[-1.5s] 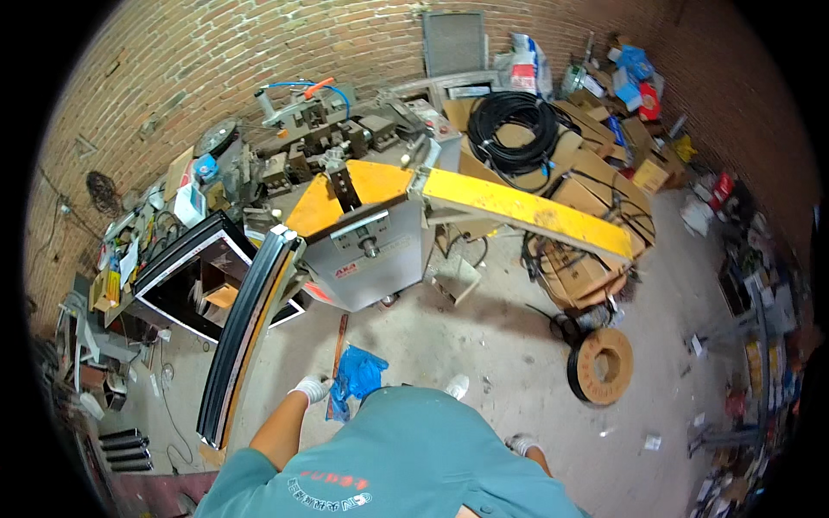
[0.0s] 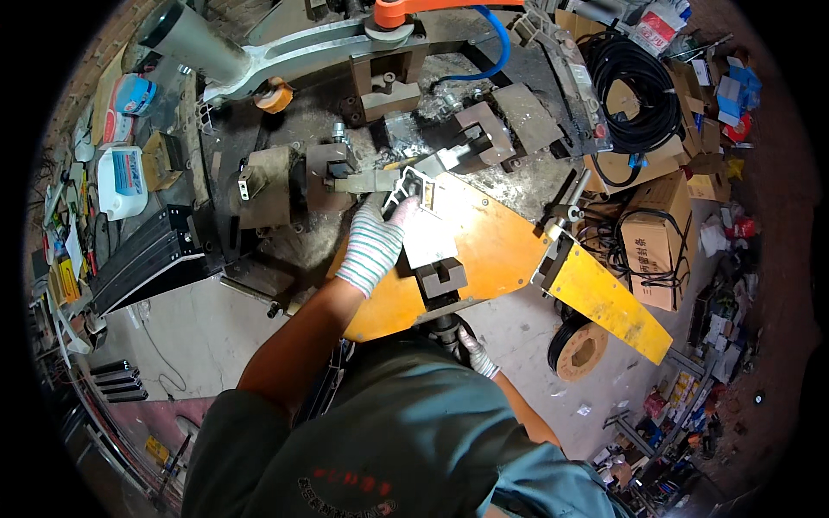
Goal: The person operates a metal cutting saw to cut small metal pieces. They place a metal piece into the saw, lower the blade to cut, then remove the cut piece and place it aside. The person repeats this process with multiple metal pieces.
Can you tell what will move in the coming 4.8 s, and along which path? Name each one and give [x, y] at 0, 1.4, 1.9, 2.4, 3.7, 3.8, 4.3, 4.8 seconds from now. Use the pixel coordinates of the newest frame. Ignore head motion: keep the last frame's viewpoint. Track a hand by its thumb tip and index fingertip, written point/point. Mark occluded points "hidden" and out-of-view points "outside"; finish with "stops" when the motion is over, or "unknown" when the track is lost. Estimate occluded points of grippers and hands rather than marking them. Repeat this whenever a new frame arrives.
shiny aluminium corner connector: [411, 190] [415, 200] stops
left hand: [409, 203]/[400, 194] [424, 218]/[418, 216] [425, 221]/[420, 215] [421, 221]/[416, 213] [421, 221]/[416, 220] [421, 221]/[415, 219] [425, 223]/[417, 217] [423, 219]/[418, 213]
right hand: [462, 329]/[438, 319] [432, 345]/[446, 327] [434, 354]/[441, 338] [437, 350]/[436, 336] [429, 360]/[429, 340] [430, 359]/[430, 341] [435, 352]/[434, 335] [431, 351]/[431, 335]

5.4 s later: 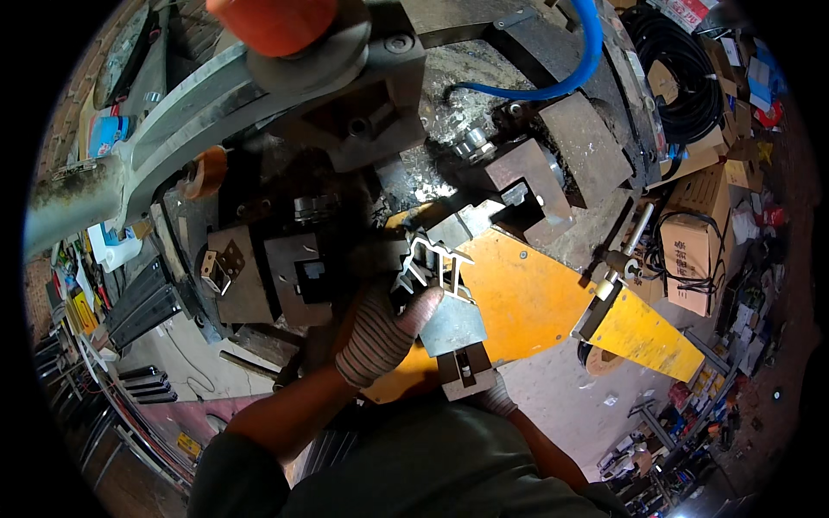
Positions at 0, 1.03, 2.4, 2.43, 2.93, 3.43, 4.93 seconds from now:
left hand: [435, 291]/[429, 279] [440, 293]/[436, 279] [443, 286]/[431, 269] [443, 287]/[431, 269] [437, 277]/[437, 264] [427, 277]/[434, 272] [418, 275]/[432, 270]
right hand: [455, 386]/[455, 365] [454, 385]/[456, 365] [456, 379]/[457, 364] [459, 380]/[460, 366] [544, 339]/[550, 326] [529, 285]/[533, 268] [526, 286]/[531, 269]

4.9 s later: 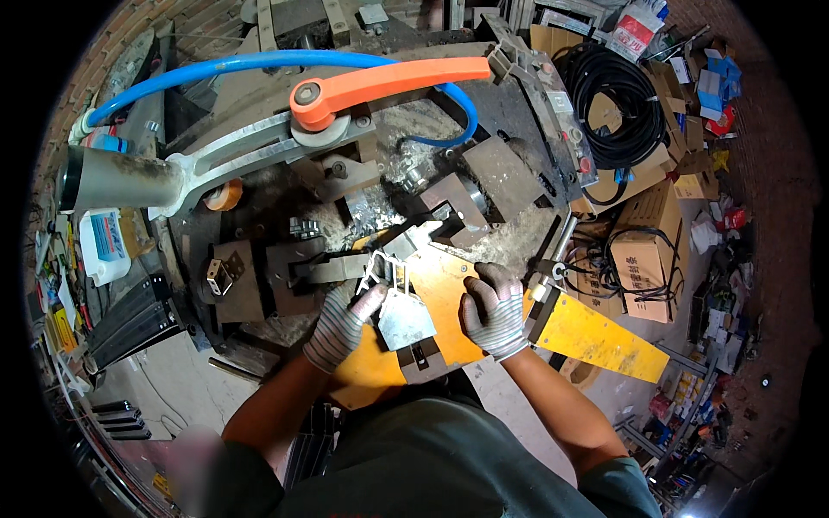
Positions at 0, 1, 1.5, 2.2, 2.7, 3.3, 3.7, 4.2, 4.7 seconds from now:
left hand: [379, 287]/[391, 285] [391, 292]/[395, 286] [393, 293]/[397, 285] [396, 292]/[398, 283] [395, 292]/[398, 286] [389, 290]/[394, 286] [384, 277]/[386, 268] [363, 263]/[367, 258] [362, 264]/[368, 257]

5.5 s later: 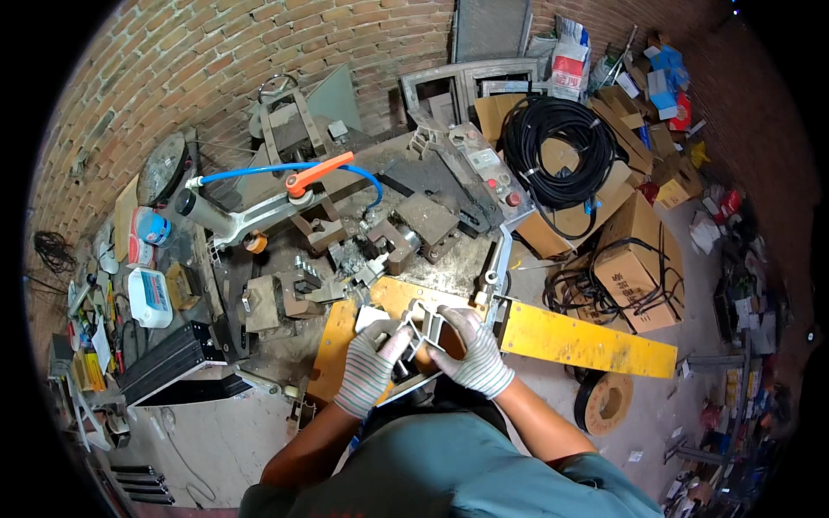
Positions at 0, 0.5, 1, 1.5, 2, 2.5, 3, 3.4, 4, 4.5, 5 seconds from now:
shiny aluminium corner connector: [425, 328] [421, 176] [410, 165] [410, 165] [410, 165] [410, 165] [401, 171] [409, 156] stops
dusty aluminium corner connector: [422, 141] [422, 141] [421, 140] [494, 120] [520, 132] [426, 124] [398, 159] [407, 147] stops
left hand: [406, 333]/[407, 332] [407, 372]/[396, 352] [384, 419]/[376, 411] [393, 412]/[383, 403] [403, 414]/[395, 405] [406, 422]/[397, 412] [408, 421]/[399, 413] [406, 421]/[395, 411] [406, 417]/[397, 409] [404, 418]/[398, 409] [396, 435]/[389, 428]
right hand: [430, 354]/[441, 310] [427, 191]/[433, 164] [430, 146]/[428, 124] [518, 129]/[482, 111] [553, 137]/[499, 109] [438, 131]/[437, 111] [408, 171]/[415, 148] [419, 157]/[421, 133] [507, 204]/[510, 193] [499, 198]/[497, 177] [496, 169]/[495, 167]

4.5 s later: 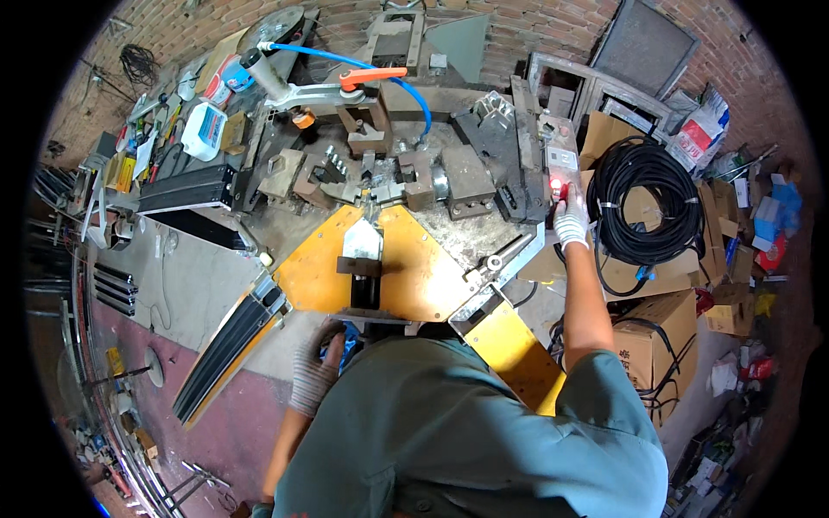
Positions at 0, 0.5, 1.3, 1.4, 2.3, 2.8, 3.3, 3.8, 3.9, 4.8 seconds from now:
shiny aluminium corner connector: [492, 111] [492, 111] [489, 105] [490, 102] [430, 209] [490, 99] stops
dusty aluminium corner connector: [495, 104] [495, 104] [492, 97] [492, 93] [385, 268] [327, 287] [372, 234] [377, 244] [377, 244] [368, 224]
left hand: [338, 339]/[338, 329] [327, 351]/[326, 342] [327, 349]/[323, 338] [325, 349]/[321, 338] [397, 292]/[372, 245] [332, 307]/[306, 278] [364, 254]/[350, 231] [361, 278]/[360, 265] [362, 278]/[362, 266] [342, 259]/[356, 246]
right hand: [559, 205]/[568, 184] [572, 177]/[574, 177] [495, 114]/[504, 91] [496, 109]/[504, 89] [437, 227]/[435, 173] [491, 106]/[507, 88] [380, 260]/[385, 254] [388, 275]/[390, 270] [388, 276]/[390, 270] [373, 293]/[389, 246]

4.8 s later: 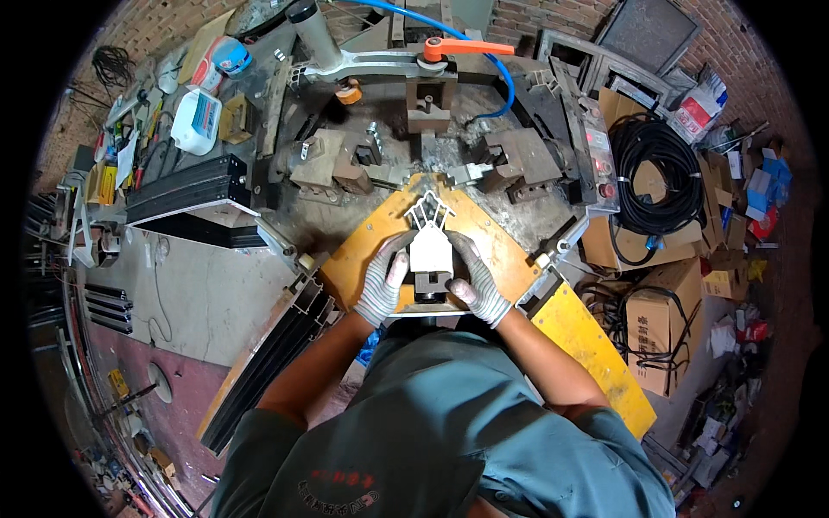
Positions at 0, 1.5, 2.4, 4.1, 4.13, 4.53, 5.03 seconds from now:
left hand: [404, 253]/[412, 236] [446, 290]/[413, 220] stops
right hand: [454, 288]/[450, 234] [424, 291]/[445, 225] [423, 292]/[447, 224] [426, 284]/[445, 226] [426, 284]/[445, 225] [426, 280]/[443, 226] [425, 294]/[450, 221]

